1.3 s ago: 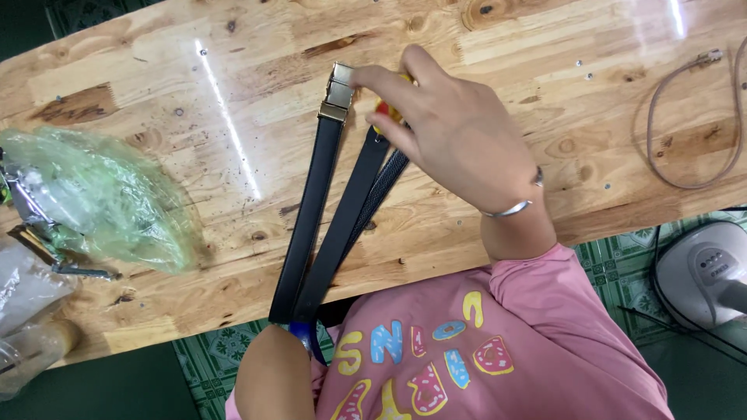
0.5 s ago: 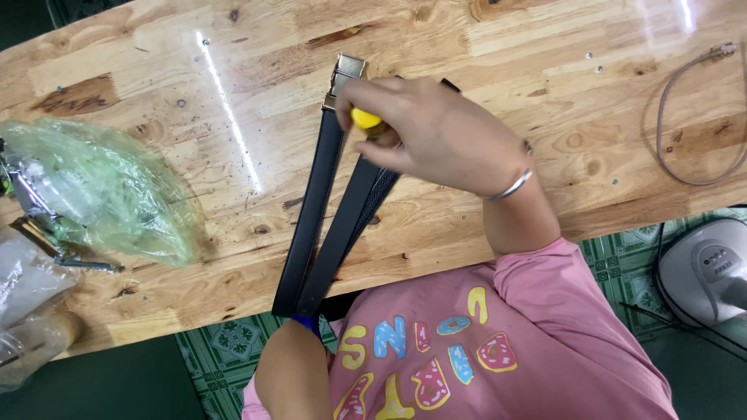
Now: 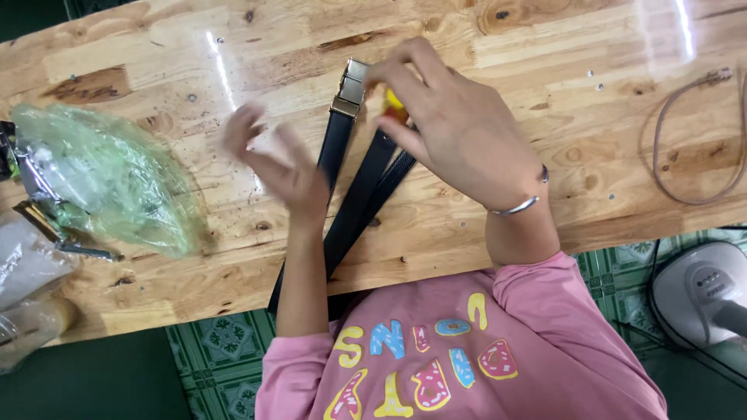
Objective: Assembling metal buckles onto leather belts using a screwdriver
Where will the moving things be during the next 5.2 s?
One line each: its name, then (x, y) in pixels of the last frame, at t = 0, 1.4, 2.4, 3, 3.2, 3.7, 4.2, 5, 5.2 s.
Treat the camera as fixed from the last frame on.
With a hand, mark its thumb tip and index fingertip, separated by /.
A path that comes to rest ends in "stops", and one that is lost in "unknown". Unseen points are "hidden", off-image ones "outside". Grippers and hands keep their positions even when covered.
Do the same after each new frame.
black belt with gold buckle: (327, 169) (314, 186) (318, 192) stops
black belt with pin buckle: (355, 204) (355, 188) (356, 193) (355, 192) (356, 192) (356, 193) (350, 197) stops
left hand: (277, 137)/(255, 120) (388, 153)/(361, 139) (400, 141)/(368, 132) (401, 141)/(368, 131) (401, 142)/(369, 135) (400, 145)/(368, 118) (385, 140)/(378, 132) (389, 147)/(381, 132) (388, 146)/(381, 133)
right hand: (377, 122)/(370, 89) (389, 98)/(385, 59) (376, 111)/(371, 43) (374, 116)/(370, 66) (392, 124)/(372, 87) (376, 104)/(376, 64) (379, 116)/(373, 62) (378, 120)/(371, 79) (396, 127)/(364, 76)

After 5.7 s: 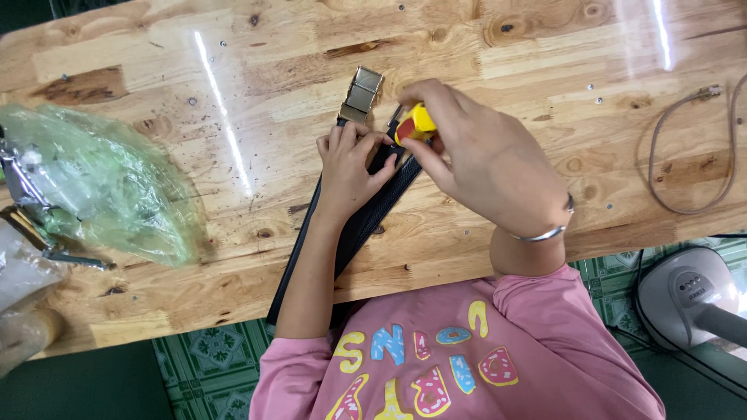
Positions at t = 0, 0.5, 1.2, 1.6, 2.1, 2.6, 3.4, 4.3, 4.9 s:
yellow and red screwdriver: (414, 124) (522, 73) (548, 93) (547, 93) (536, 90) (526, 76) stops
textured belt with black buckle: (379, 207) (379, 207) (379, 207) (379, 207) (379, 207) (379, 207) (387, 204) (389, 195) (390, 195)
left hand: (395, 156)/(388, 143) (400, 159)/(393, 145) (394, 169)/(404, 151) (421, 167)/(422, 152) (429, 171)/(438, 143) (431, 176)/(445, 147) (432, 177)/(450, 145) (450, 149)/(424, 118) (448, 147)/(427, 115)
right hand: (408, 139)/(410, 109) (622, 28)/(591, 39) (649, 48)/(604, 60) (644, 43)/(597, 60) (615, 31)/(583, 51) (539, 39)/(542, 41) (540, 45)/(538, 54) (533, 49)/(543, 55) (530, 57)/(544, 60)

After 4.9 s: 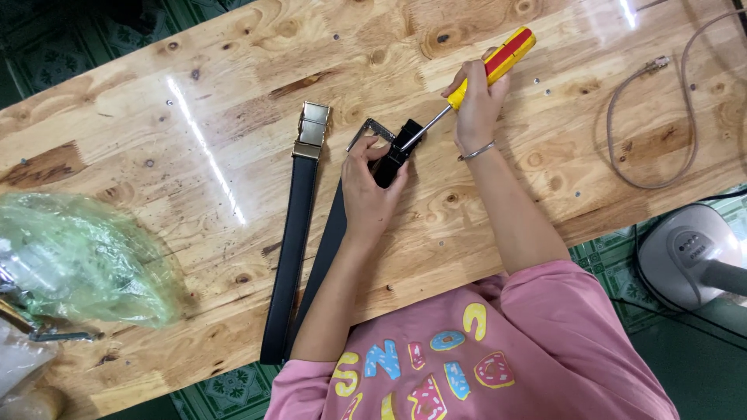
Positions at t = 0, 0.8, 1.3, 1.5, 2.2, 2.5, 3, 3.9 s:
left hand: (404, 166)/(376, 141) (403, 166)/(400, 144) (403, 166)/(400, 149) (404, 165)/(384, 134) (403, 162)/(379, 133) (404, 164)/(381, 135) (405, 164)/(391, 139) (407, 164)/(398, 149)

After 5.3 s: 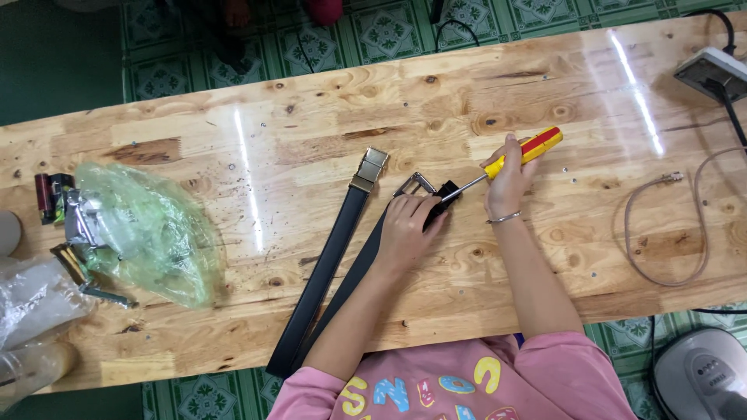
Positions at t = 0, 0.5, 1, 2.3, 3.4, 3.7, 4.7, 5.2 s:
yellow and red screwdriver: (504, 163) (506, 165) (505, 161) (537, 156) (531, 159) (503, 161) (442, 209) (439, 202)
left hand: (444, 211)/(438, 199) (445, 212)/(438, 200) (446, 211)/(438, 199) (461, 240)/(447, 198) (442, 222)/(455, 198) (392, 187)/(364, 172) (377, 193)/(362, 180) (373, 189)/(355, 177)
right hand: (511, 137)/(520, 143) (513, 140)/(526, 141) (508, 139)/(522, 137) (548, 134)/(555, 140) (544, 136)/(552, 139) (508, 136)/(519, 136) (448, 204)/(437, 204) (449, 193)/(436, 194)

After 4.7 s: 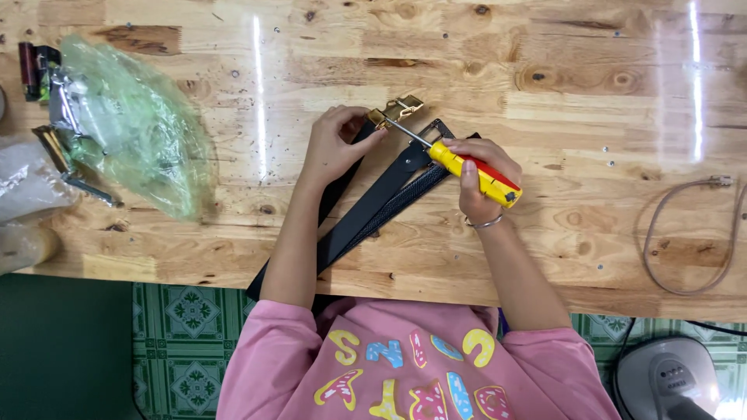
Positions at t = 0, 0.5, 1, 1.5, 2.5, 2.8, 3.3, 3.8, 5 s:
yellow and red screwdriver: (455, 162) (454, 153) (462, 132) (453, 134) (448, 135) (447, 139) (464, 132) (530, 101) (516, 101)
left hand: (387, 131)/(373, 113) (383, 126)/(366, 108) (378, 122)/(351, 110) (372, 117)/(344, 108) (369, 116)/(341, 106) (371, 118)/(350, 109) (370, 116)/(346, 98) (386, 129)/(376, 106) (389, 132)/(381, 118)
right hand: (463, 157)/(450, 156) (467, 144)/(453, 144) (469, 121)/(457, 118) (461, 128)/(452, 119) (455, 131)/(447, 118) (457, 138)/(448, 120) (479, 129)/(468, 118) (548, 99)/(537, 89) (533, 95)/(521, 89)

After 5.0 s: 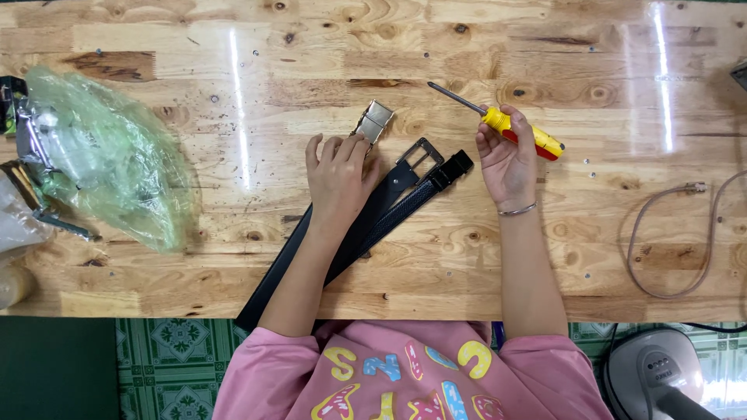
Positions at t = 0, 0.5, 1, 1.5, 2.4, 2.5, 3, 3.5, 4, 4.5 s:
black belt with gold buckle: (312, 212) (313, 212) (309, 218) (307, 219) (287, 212) (291, 210) (291, 210) (294, 210) stops
left hand: (376, 157)/(367, 143) (372, 152)/(370, 143) (374, 155)/(350, 127) (368, 159)/(343, 133) (341, 137)/(320, 117) (346, 137)/(327, 122) (349, 139)/(336, 131) (354, 137)/(329, 114) (345, 145)/(344, 107) (343, 152)/(355, 118)

